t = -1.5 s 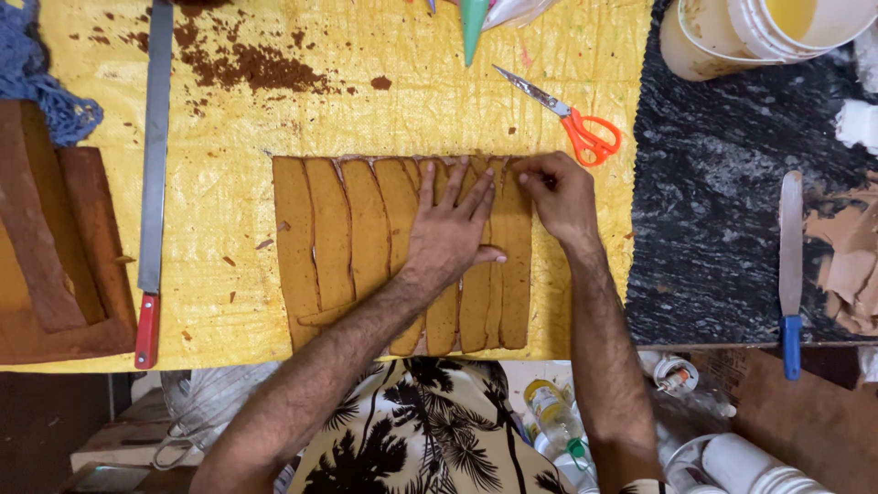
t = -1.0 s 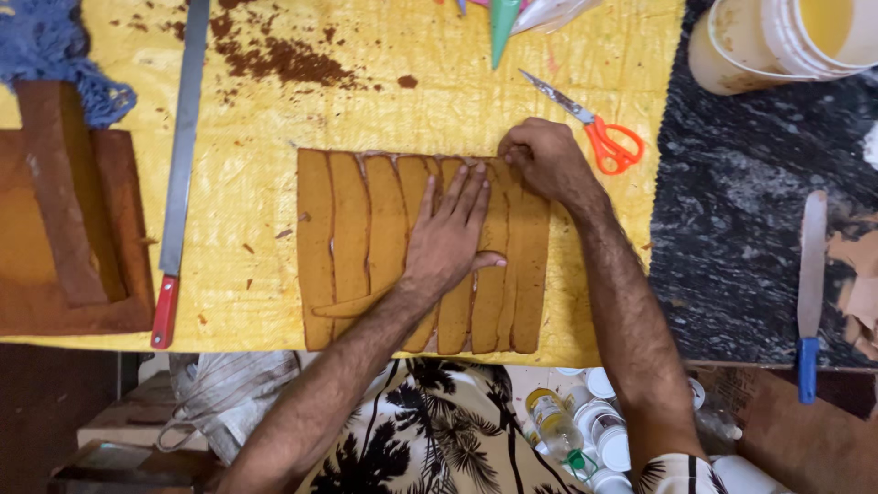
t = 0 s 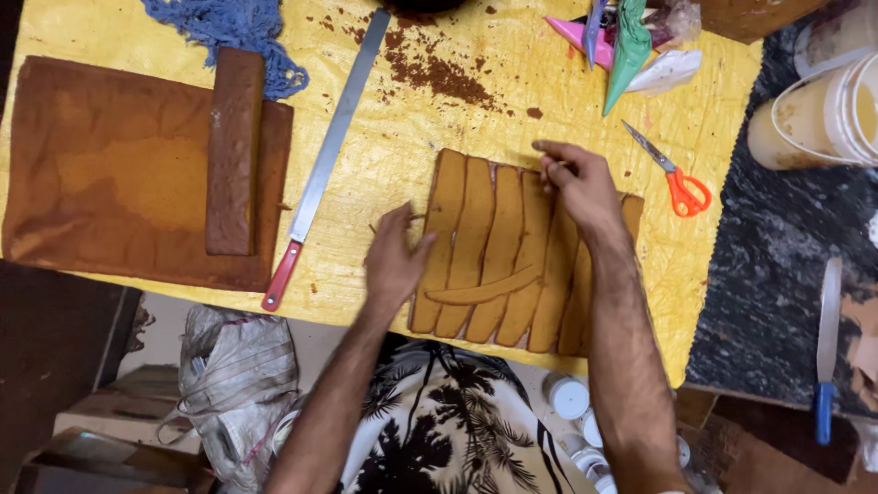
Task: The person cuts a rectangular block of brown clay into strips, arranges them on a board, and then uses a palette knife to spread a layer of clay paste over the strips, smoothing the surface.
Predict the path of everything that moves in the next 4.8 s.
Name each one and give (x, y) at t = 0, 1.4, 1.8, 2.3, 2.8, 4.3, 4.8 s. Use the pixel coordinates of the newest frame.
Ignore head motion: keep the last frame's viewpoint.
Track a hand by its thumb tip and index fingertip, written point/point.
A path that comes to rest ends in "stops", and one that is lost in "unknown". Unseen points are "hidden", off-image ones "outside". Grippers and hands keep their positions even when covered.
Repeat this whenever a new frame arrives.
thin tapered brown strip: (484, 290) (484, 290) (484, 290) (484, 290) (484, 290) (549, 306) (509, 288)
left hand: (436, 235)/(407, 206) (515, 330)/(511, 300) (526, 391)/(542, 343) (537, 406)/(558, 349) (557, 408)/(584, 344) (554, 329)/(541, 317) (524, 323)/(523, 307)
right hand: (548, 169)/(537, 152) (707, 327)/(704, 322) (593, 343)/(591, 326) (587, 393)/(574, 350) (618, 380)/(605, 334) (564, 320)/(564, 309) (580, 337)/(580, 325)

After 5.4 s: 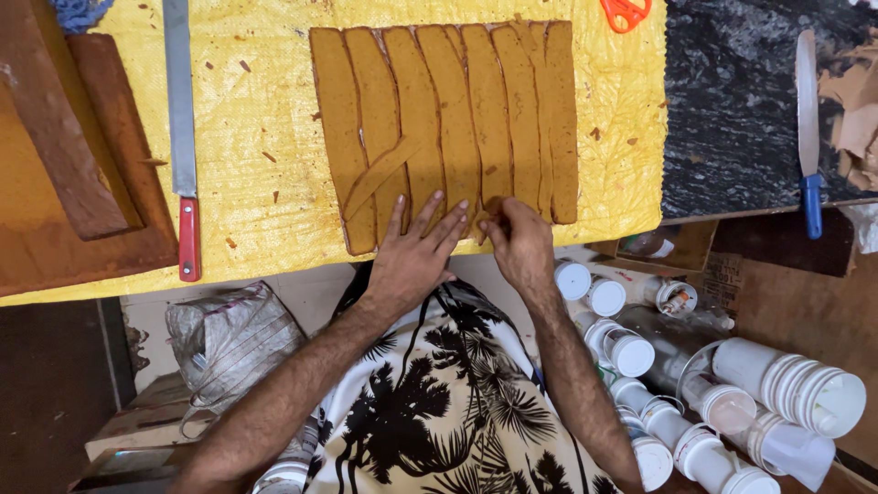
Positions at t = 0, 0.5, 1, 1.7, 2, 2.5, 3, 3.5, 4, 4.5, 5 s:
left hand: (450, 282)/(462, 216) (460, 276)/(465, 214) (470, 283)/(482, 217) (342, 246)/(316, 216) (383, 236)/(370, 205) (416, 295)/(414, 242) (444, 294)/(431, 229) (403, 301)/(380, 239) (384, 222)/(364, 167) (394, 218)/(393, 211) (386, 294)/(408, 229)
right hand: (484, 222)/(494, 207) (481, 209)/(486, 203) (500, 255)/(497, 232) (502, 223)/(498, 217) (462, 235)/(418, 199) (489, 249)/(442, 221) (481, 277)/(439, 242) (392, 183)/(380, 166) (384, 188)/(387, 169) (423, 217)/(423, 206) (437, 249)/(442, 247)

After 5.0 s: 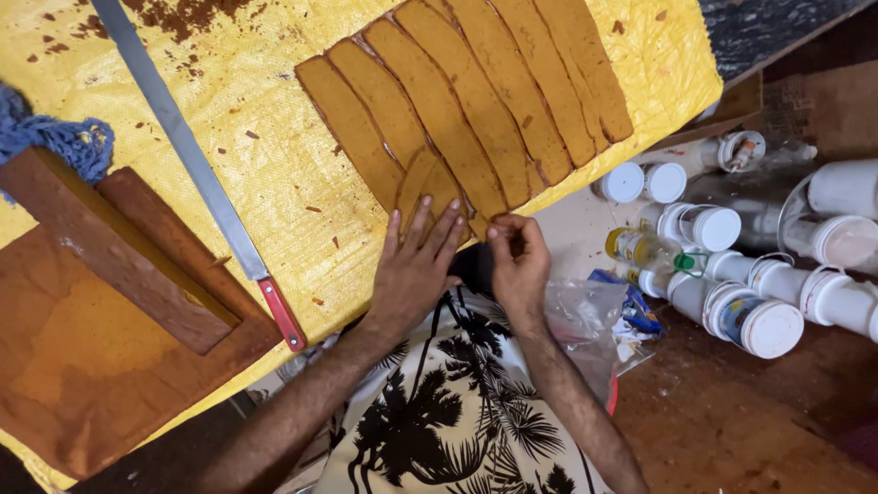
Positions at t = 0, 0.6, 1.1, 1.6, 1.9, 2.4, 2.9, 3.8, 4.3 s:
thin tapered brown strip: (423, 178) (423, 178) (423, 178) (423, 178) (424, 182) (426, 187) (573, 114) outside outside
left hand: (461, 290)/(459, 220) (459, 289)/(465, 220) (485, 278)/(475, 204) (513, 273)/(493, 183) (489, 203)/(453, 157) (436, 202)/(405, 180) (529, 98)/(495, 64) (560, 35)/outside (601, 14)/outside
right hand: (493, 227)/(497, 223) (494, 263)/(473, 226) (541, 260)/(510, 210) (630, 214)/(655, 150) (610, 198)/(599, 136) (527, 79)/(542, 6) (589, 120)/(585, 105) outside outside

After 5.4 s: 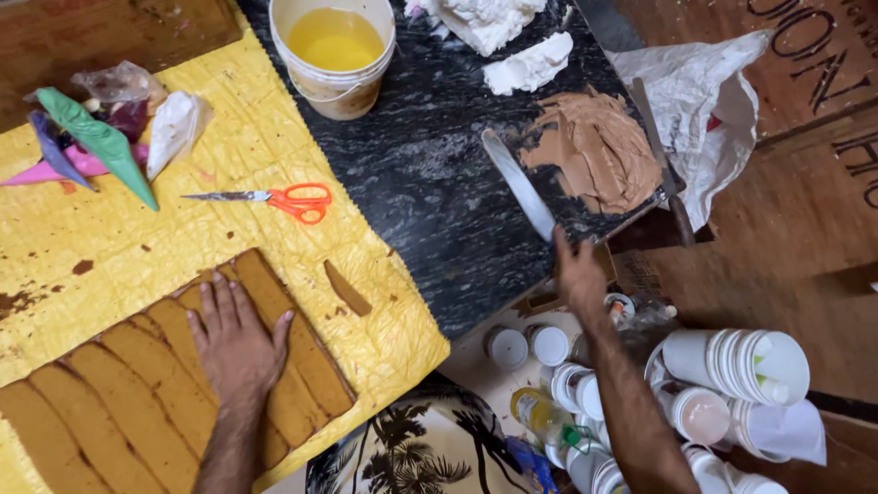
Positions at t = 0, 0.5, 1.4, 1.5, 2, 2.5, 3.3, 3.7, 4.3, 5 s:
blue-handled palette knife: (532, 206) (553, 211) (279, 311) (274, 321) (279, 321) (426, 254) (391, 243) stops
thin tapered brown strip: (347, 288) (347, 288) (347, 288) (347, 288) (347, 288) (347, 288) (232, 270) (218, 264) (233, 261) (252, 263)
left hand: (288, 312)/(230, 282) (289, 313)/(235, 281) (293, 337)/(226, 303) (297, 336)/(229, 302) (297, 336)/(227, 302) (304, 337)/(242, 301) (270, 316)/(224, 296) (280, 290)/(233, 261) (294, 294)/(225, 254) (297, 331)/(244, 280)
right hand: (561, 264)/(553, 227) (574, 275)/(571, 246) (346, 343)/(331, 314) (352, 349)/(331, 322) (365, 347)/(343, 324) (427, 275)/(422, 252) (246, 256)/(236, 245) (219, 252)/(215, 241) (225, 249)/(221, 244) (263, 255)/(270, 252)

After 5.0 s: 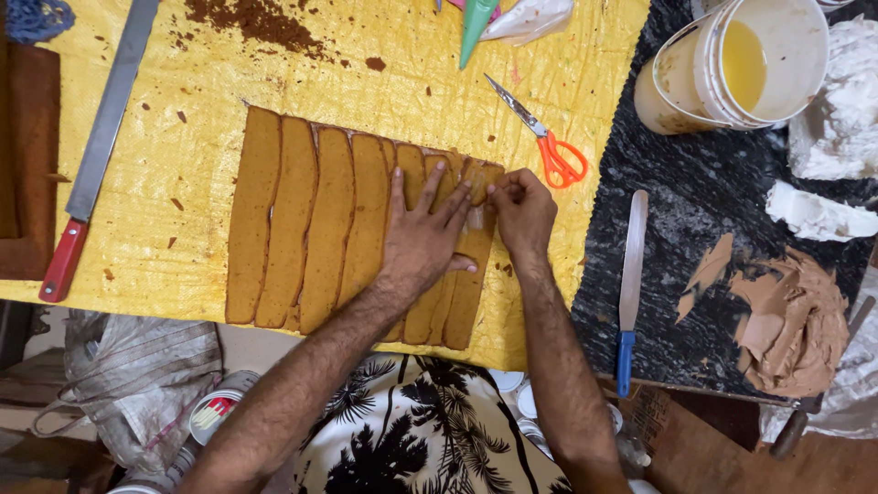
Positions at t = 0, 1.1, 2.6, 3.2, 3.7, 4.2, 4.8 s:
blue-handled palette knife: (630, 292) (630, 292) (619, 291) (625, 289) (775, 412) (719, 368) (683, 379)
long brown rectangular block: (7, 137) (7, 137) outside (107, 146) hidden hidden (137, 154)
left hand: (473, 273)/(465, 196) (469, 310)/(450, 227) (28, 117)/outside (218, 140)/(170, 96) (284, 165)/(258, 128) unknown
right hand: (490, 187)/(499, 189) (489, 226)/(477, 183) (585, 367)/(613, 349) (607, 353)/(632, 327) (743, 445)/(770, 429) (689, 406)/(705, 381) (673, 424)/(682, 394)

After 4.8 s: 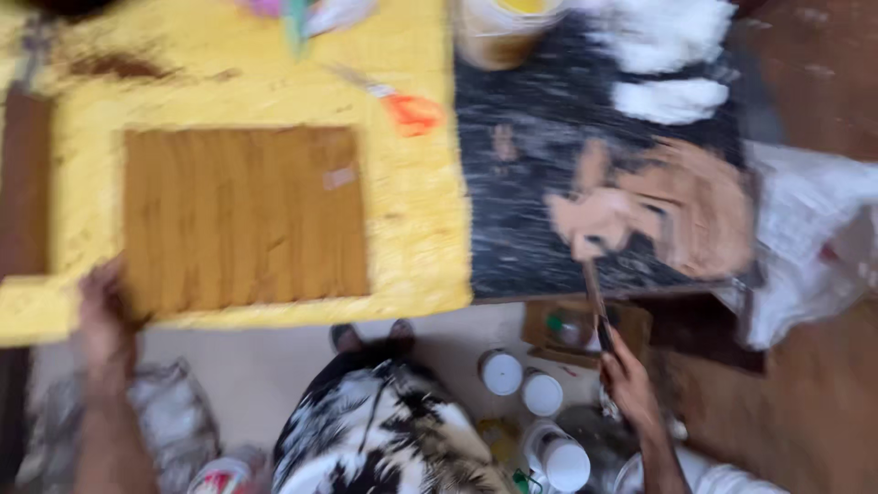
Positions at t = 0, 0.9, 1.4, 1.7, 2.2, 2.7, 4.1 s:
blue-handled palette knife: (598, 305) (214, 166) (234, 158) (207, 221) (206, 211) (138, 123) (515, 260)
left hand: (84, 280)/(109, 263) (114, 263)/(119, 247) (88, 274)/(114, 253) (80, 279)/(108, 254) (68, 291)/(105, 261) (56, 313)/(83, 272) (61, 318)/(94, 295)
right hand: (603, 354)/(604, 322) (232, 180)/(217, 160) (259, 176)/(239, 165) (238, 223)/(219, 212) (237, 221)/(222, 206) (184, 133)/(135, 129) (527, 293)/(520, 272)

